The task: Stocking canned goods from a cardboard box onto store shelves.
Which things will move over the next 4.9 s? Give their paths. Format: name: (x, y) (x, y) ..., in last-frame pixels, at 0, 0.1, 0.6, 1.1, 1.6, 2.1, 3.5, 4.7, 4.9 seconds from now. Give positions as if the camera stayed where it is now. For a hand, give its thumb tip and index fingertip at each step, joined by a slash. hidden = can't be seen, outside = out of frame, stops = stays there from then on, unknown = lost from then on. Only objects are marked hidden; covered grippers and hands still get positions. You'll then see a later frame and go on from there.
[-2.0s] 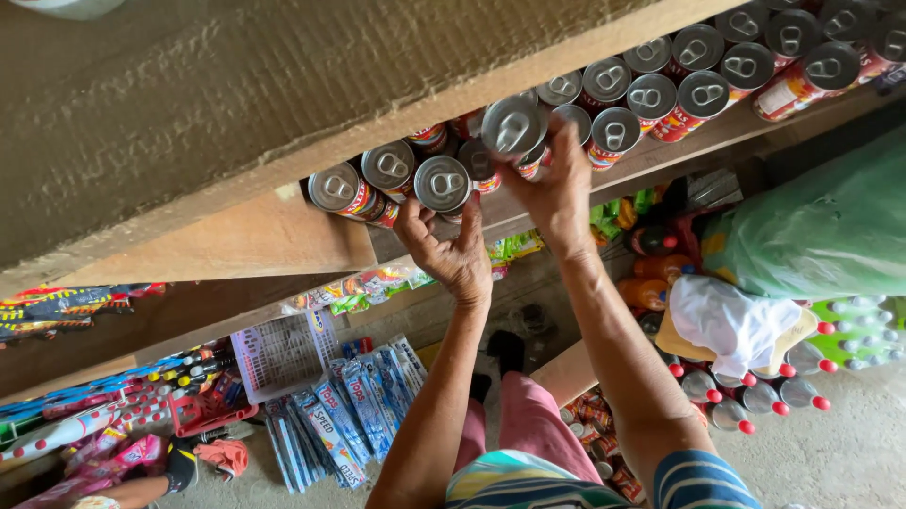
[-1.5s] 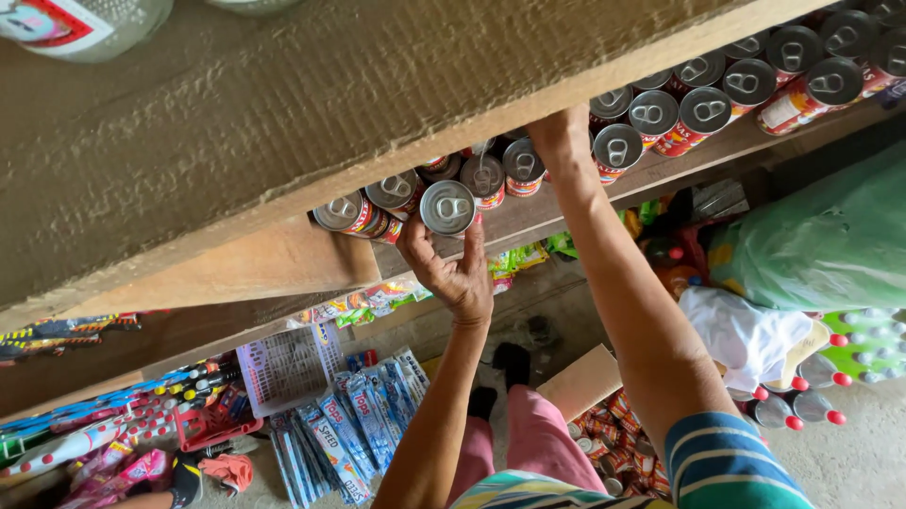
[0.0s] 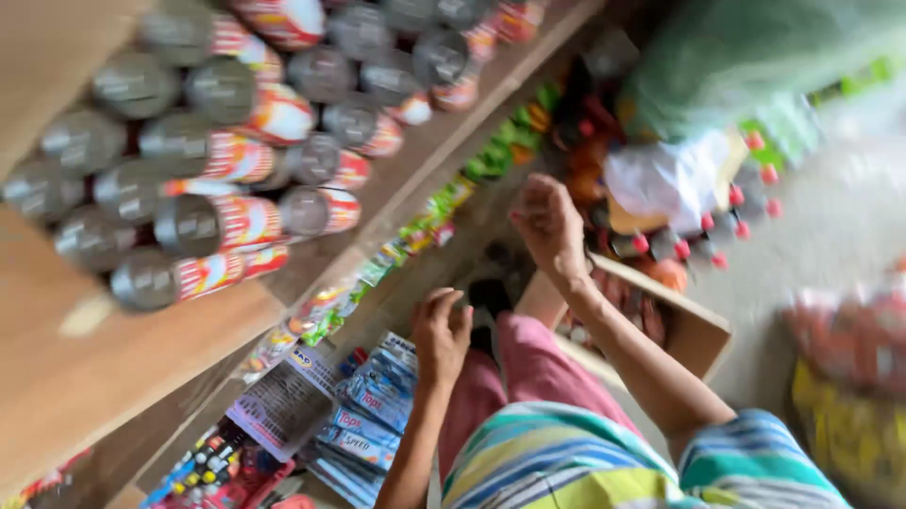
red sardine can with pull tab: hidden hidden hidden hidden (563, 315) (568, 331) (565, 374) (493, 377) (492, 388)
red sardine can with pull tab: hidden hidden hidden hidden (588, 327) (606, 335) (606, 377) (548, 389) (548, 397)
left hand: (470, 300)/(460, 284) (484, 323)/(476, 305) (491, 356)/(489, 340) (558, 355)/(566, 341) (567, 336)/(563, 307) (570, 337)/(560, 318) (569, 399)/(572, 357) (490, 407)/(471, 367) (501, 425)/(489, 368)
right hand: (527, 208)/(534, 181) (549, 264)/(564, 236) (600, 395)/(613, 386) (616, 365)/(625, 356) (583, 338)/(601, 317) (597, 343)/(610, 327) (597, 394)/(623, 365) (552, 424)/(541, 359) (549, 439)/(531, 367)

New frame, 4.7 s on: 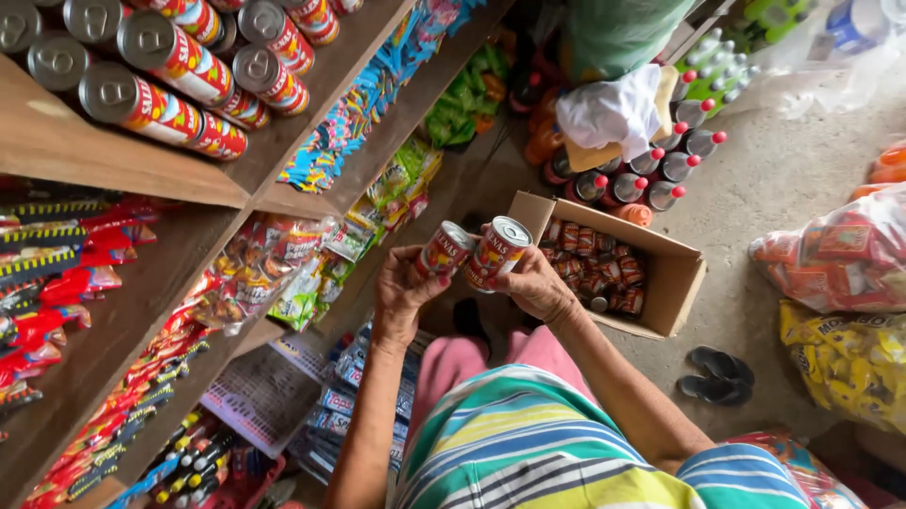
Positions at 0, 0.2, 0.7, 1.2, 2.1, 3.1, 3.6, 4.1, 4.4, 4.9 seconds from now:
red sardine can with pull tab: (443, 252) (440, 256) (395, 219) (353, 128) outside hidden hidden hidden hidden hidden
red sardine can with pull tab: (497, 252) (493, 249) (452, 210) (413, 102) outside hidden hidden hidden hidden hidden
left hand: (442, 279)/(422, 247) (452, 292)/(436, 238) (422, 250)/(394, 206) (387, 145)/(343, 120) outside outside (362, 47)/(327, 12) (455, 245)/(452, 231) (457, 303)/(452, 293) (536, 289)/(535, 276)
right hand: (501, 281)/(490, 229) (494, 282)/(477, 229) (450, 248)/(443, 186) (409, 137)/(411, 72) outside outside outside (536, 271)/(546, 262) (604, 365)/(610, 364) (593, 306)/(605, 296)

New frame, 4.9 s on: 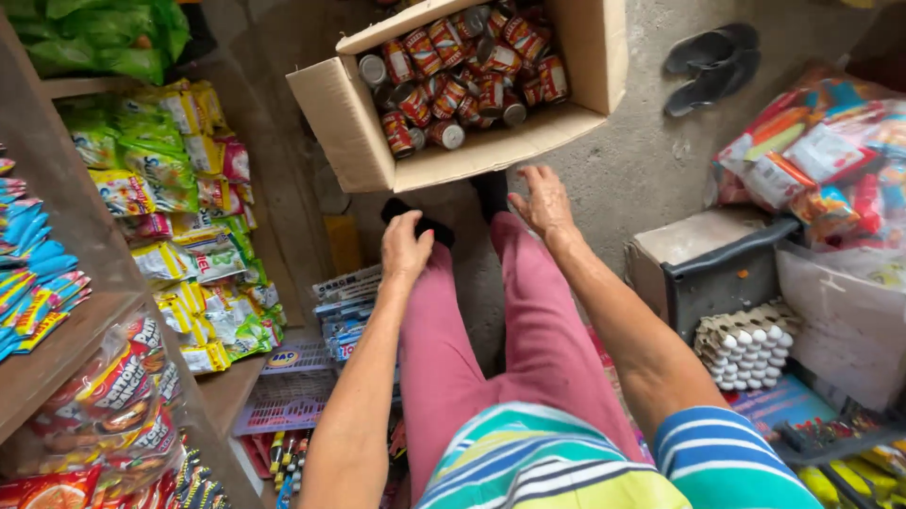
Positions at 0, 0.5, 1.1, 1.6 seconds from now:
red sardine can with pull tab: (399, 133) (399, 133) (444, 148) (480, 162)
left hand: (428, 230)/(418, 215) (437, 171)/(423, 140) (436, 167)/(416, 136) (482, 192)/(466, 142)
right hand: (513, 196)/(521, 172) (507, 180)/(496, 170) (500, 198)/(493, 166) (493, 169)/(498, 135)

